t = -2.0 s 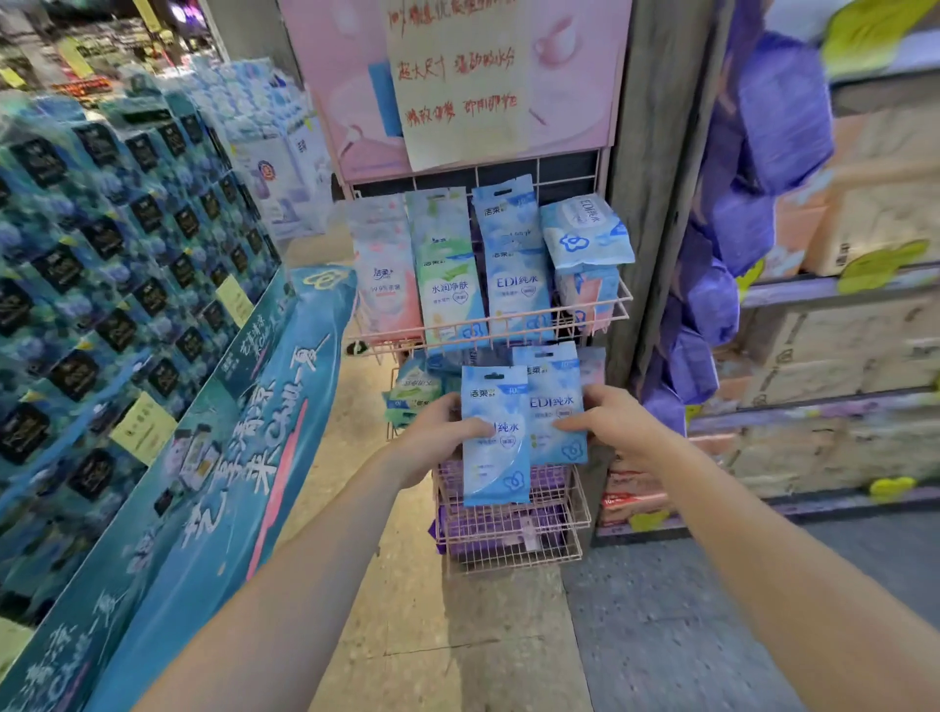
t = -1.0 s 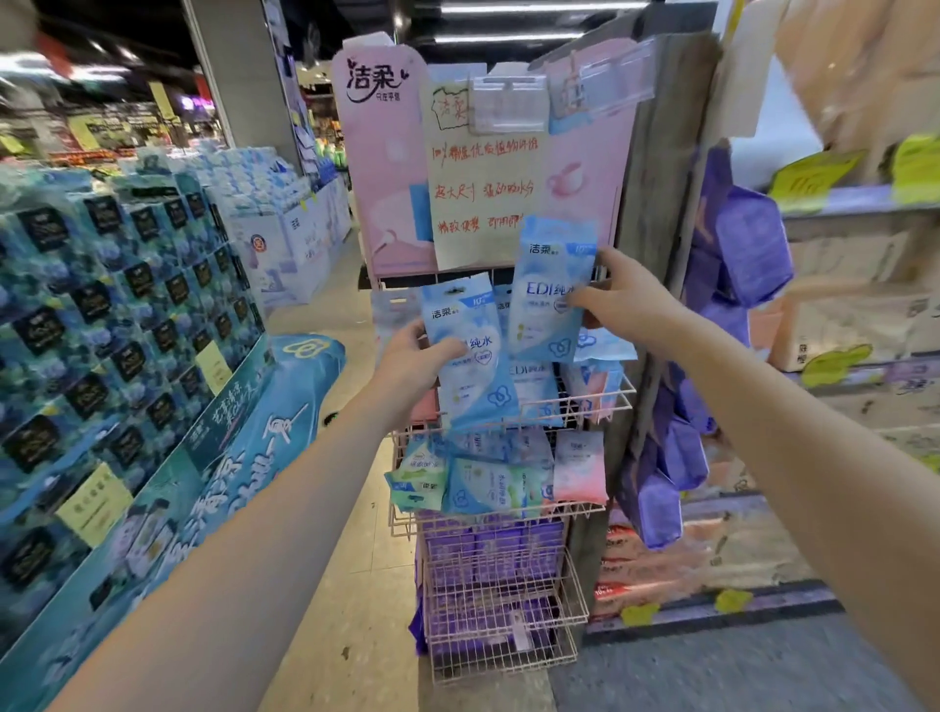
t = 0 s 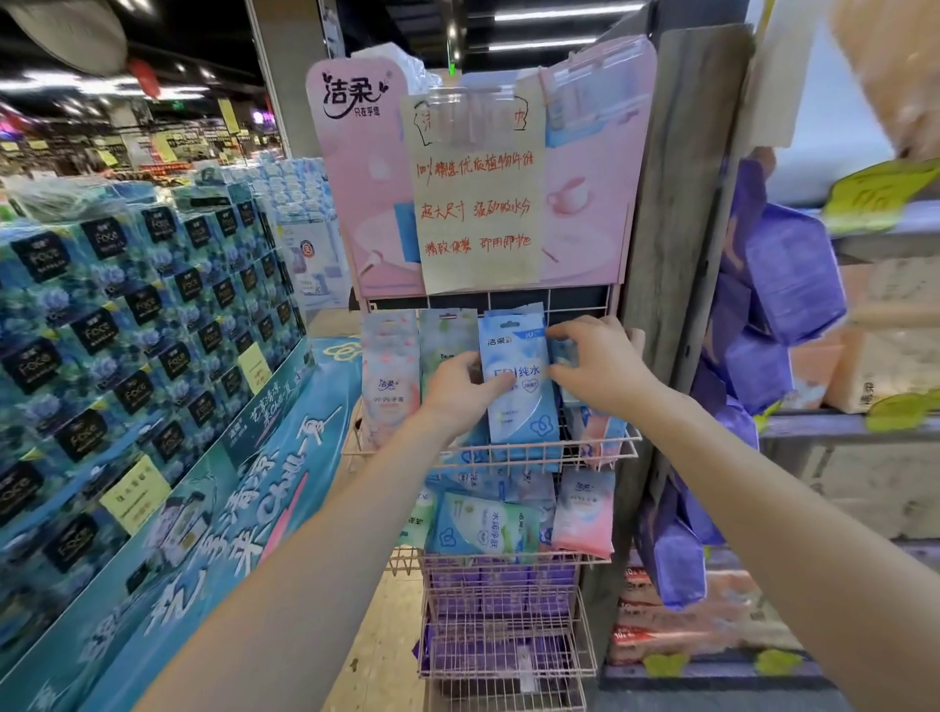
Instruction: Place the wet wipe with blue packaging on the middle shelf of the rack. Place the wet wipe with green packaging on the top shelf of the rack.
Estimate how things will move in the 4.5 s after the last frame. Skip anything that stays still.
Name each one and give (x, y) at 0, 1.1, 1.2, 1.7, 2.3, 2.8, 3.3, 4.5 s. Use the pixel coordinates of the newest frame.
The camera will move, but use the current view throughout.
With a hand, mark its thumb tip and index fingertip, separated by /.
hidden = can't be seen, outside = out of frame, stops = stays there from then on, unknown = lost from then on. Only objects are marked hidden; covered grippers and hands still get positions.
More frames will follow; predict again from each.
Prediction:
flat blue EDI wipe pack: (519, 385) (517, 408) stops
flat green wipe pack: (486, 527) (486, 527) (486, 527) (484, 525) (457, 529) (365, 547) (344, 546) (431, 566)
flat green wipe pack: (419, 520) (419, 520) (419, 520) (419, 520) (419, 520) (419, 520) (408, 512) (476, 550)
left hand: (519, 376)/(502, 369) (459, 544)/(446, 512) (450, 544)/(439, 512) (470, 516)/(444, 495) (438, 526)/(426, 517) (369, 552)/(363, 532) (345, 549)/(339, 536) (434, 574)/(442, 560)
right hand: (554, 363)/(548, 331) (529, 546)/(536, 516) (520, 548)/(529, 519) (521, 541)/(524, 522) (482, 519)/(505, 521) (439, 516)/(443, 522) (427, 538)/(432, 533) (499, 518)/(491, 513)

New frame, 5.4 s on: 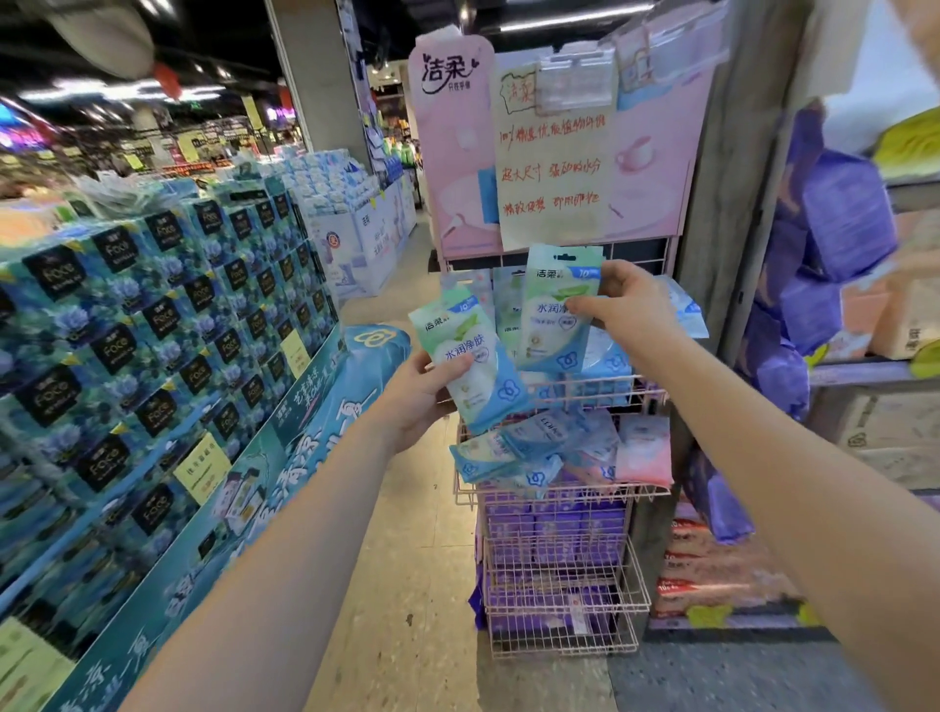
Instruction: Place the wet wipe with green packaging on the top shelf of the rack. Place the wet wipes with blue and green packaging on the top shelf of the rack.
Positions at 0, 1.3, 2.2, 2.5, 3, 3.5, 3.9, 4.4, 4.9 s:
flat green wipe pack: (470, 360) (520, 327) (524, 335) (528, 343) stops
flat blue EDI wipe pack: (543, 433) (543, 433) (543, 433) (543, 433) (543, 433) (543, 433) (548, 450) (474, 468) (438, 465)
flat green wipe pack: (485, 455) (485, 455) (485, 455) (485, 455) (485, 455) (485, 455) (485, 455) (485, 455) (493, 438)
left hand: (471, 364)/(465, 353) (525, 332)/(502, 322) (519, 354)/(506, 343) (519, 366)/(495, 346) (521, 465)/(520, 442) (536, 467)/(518, 422) (534, 450)/(518, 467) (468, 460)/(458, 460) (429, 457)/(422, 458)
right hand: (568, 305)/(576, 281) (543, 333)/(544, 337) (555, 343)/(549, 335) (558, 357)/(570, 330) (572, 452)/(572, 435) (564, 456)/(565, 458) (550, 464)/(551, 457) (527, 470)/(529, 469) (493, 460)/(496, 467)

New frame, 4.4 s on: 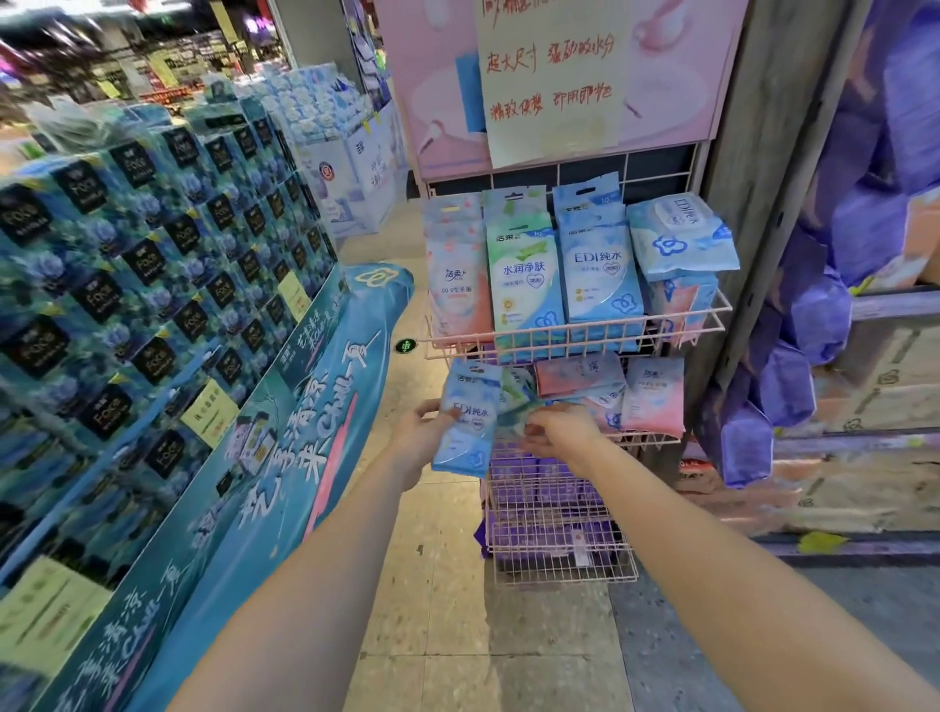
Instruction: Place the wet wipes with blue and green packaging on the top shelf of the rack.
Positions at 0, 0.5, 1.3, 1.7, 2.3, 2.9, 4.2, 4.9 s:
flat blue EDI wipe pack: (468, 418) (429, 417) (427, 422) (439, 429) (427, 390) (447, 267) (592, 213) (604, 267)
flat green wipe pack: (514, 393) (482, 393) (486, 404) (501, 424) (494, 370) (516, 274) (526, 276) (531, 294)
left hand: (461, 412)/(451, 411) (418, 409)/(412, 409) (417, 415)/(412, 413) (428, 424)/(427, 423) (413, 393)/(426, 370) (428, 271)/(428, 249) (523, 235)/(499, 203) (529, 293)/(505, 264)
right hand: (525, 420)/(527, 419) (489, 410)/(492, 417) (510, 408)/(515, 413) (528, 420)/(537, 413) (530, 355)/(524, 334) (533, 279)/(541, 251) (614, 200)/(603, 170) (613, 240)/(636, 216)

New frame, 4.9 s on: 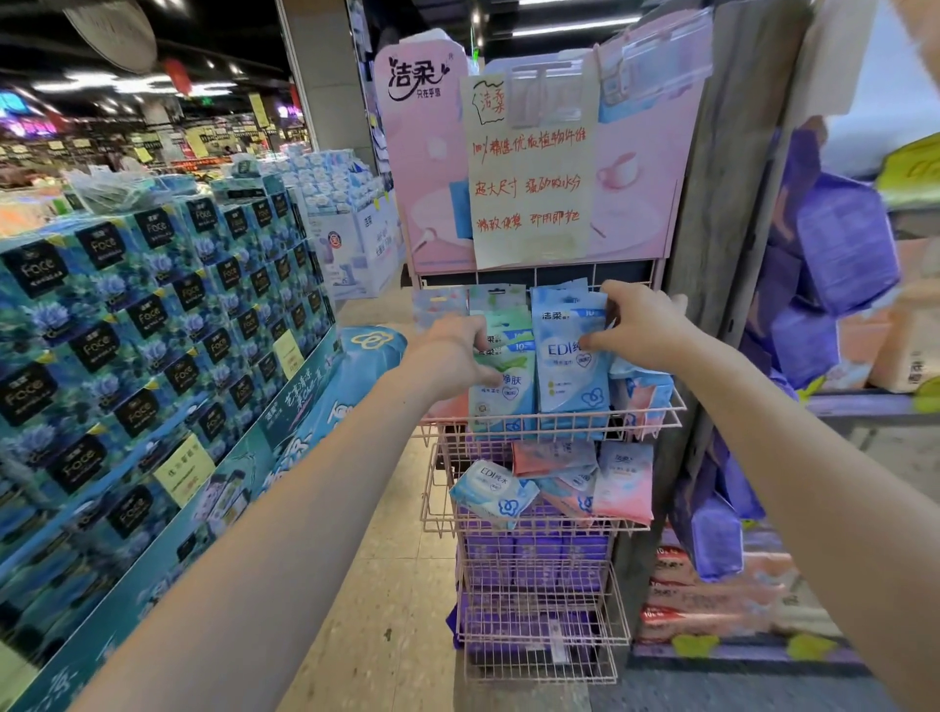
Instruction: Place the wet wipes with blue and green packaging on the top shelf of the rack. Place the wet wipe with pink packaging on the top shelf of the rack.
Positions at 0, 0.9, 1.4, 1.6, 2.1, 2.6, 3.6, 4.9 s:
flat pink wipe pack: (623, 482) (623, 482) (623, 482) (623, 482) (623, 482) (622, 480) (512, 513) (489, 529)
flat pink wipe pack: (554, 457) (554, 457) (554, 457) (554, 457) (554, 457) (554, 457) (558, 454) (531, 537)
left hand: (502, 380)/(480, 353) (503, 380)/(484, 345) (507, 357)/(476, 315) (517, 378)/(496, 358) (537, 508)/(531, 492) (579, 522)/(579, 514) (504, 509)/(492, 494) (499, 520)/(486, 502)
right hand: (578, 338)/(598, 319) (582, 347)/(603, 329) (587, 341)/(610, 296) (623, 352)/(634, 317) (621, 502)/(623, 496) (626, 498)/(647, 505) (578, 480)/(590, 478) (548, 526)/(542, 500)

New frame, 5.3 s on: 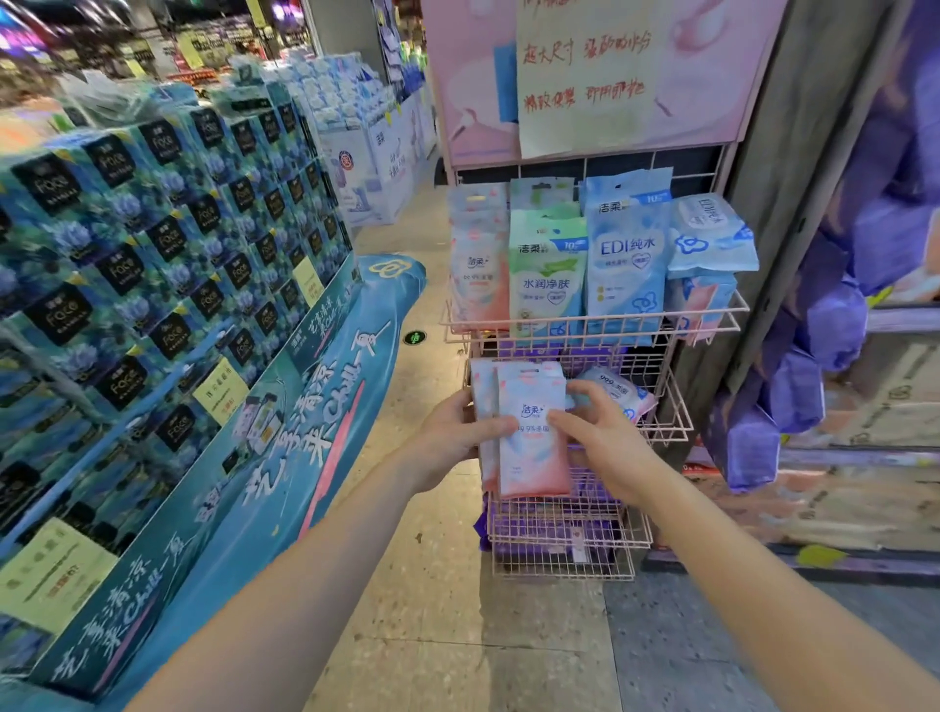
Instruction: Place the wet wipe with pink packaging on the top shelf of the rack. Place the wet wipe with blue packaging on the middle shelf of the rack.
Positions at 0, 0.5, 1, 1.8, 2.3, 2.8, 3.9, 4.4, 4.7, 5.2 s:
flat pink wipe pack: (486, 423) (426, 270) (443, 237) (454, 253) hidden hidden hidden hidden hidden hidden
flat pink wipe pack: (532, 429) (471, 280) (476, 256) (486, 272) (480, 279) stops
left hand: (516, 424)/(505, 399) (474, 295)/(452, 255) (468, 248)/(454, 231) (492, 265)/(444, 252) (477, 274)/(437, 261) (438, 345)/(434, 360) (540, 416)/(505, 387) (548, 415)/(496, 385) (549, 405)/(498, 371) (520, 415)/(506, 369)
right hand: (551, 413)/(552, 390) (495, 278)/(508, 247) (572, 307)/(559, 295) (572, 300)/(560, 265) (571, 303)/(560, 265) (589, 336)/(574, 299) (620, 418)/(632, 398) (611, 409)/(625, 378) (630, 405)/(624, 369) (639, 412)/(629, 375)

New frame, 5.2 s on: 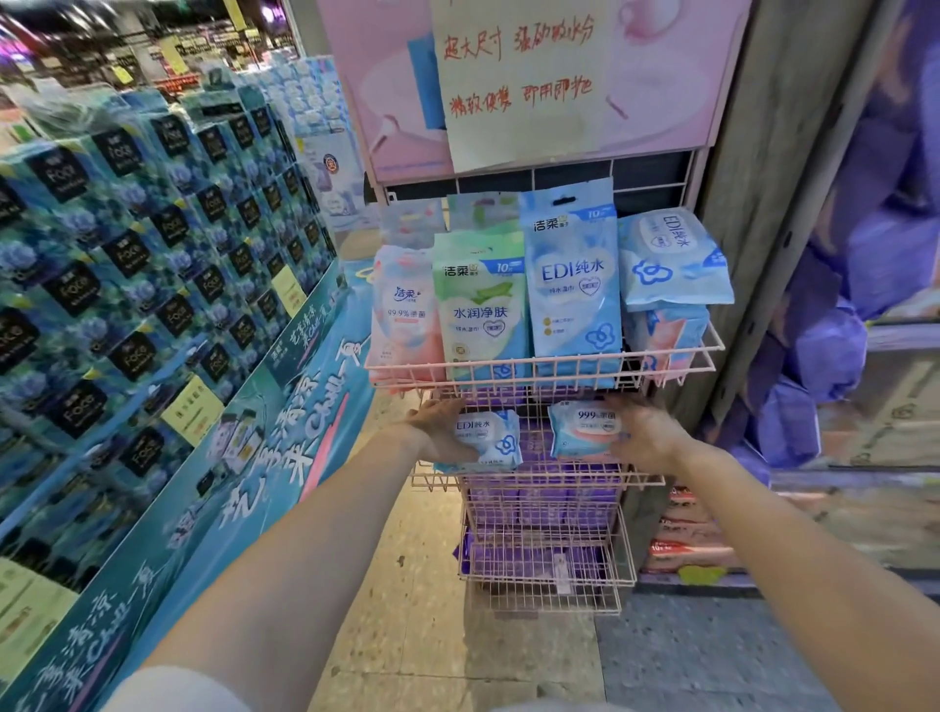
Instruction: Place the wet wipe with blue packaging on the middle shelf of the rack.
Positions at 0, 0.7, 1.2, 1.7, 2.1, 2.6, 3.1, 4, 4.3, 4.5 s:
small thick blue EDI wipe pack: (480, 440) (474, 442) (473, 417) stops
small blue and pink 99.9% wipe pack: (589, 430) (586, 443) (583, 429) (583, 416) (584, 412) (588, 413) (631, 420) (631, 420) (631, 420) hidden
large blue EDI wipe pack: (674, 258) (674, 258) (674, 258) (674, 258) (674, 258) (674, 258) (674, 258) (688, 254) (749, 290) (803, 370)
left hand: (477, 457)/(465, 400) (460, 464)/(461, 411) (467, 447)/(452, 381) (471, 424)/(461, 390) (465, 425)/(455, 391) (467, 418)/(449, 391) (536, 440)/(527, 413) (623, 328)/(617, 289) (697, 282)/(641, 235) (748, 342)/(699, 297)
right hand: (610, 451)/(601, 406) (615, 460)/(603, 414) (598, 453)/(601, 400) (603, 438)/(607, 383) (607, 418)/(609, 377) (611, 419)/(614, 385) (627, 436)/(629, 404) (692, 262)/(695, 258) (780, 312)/(779, 266) (873, 386)/(847, 322)

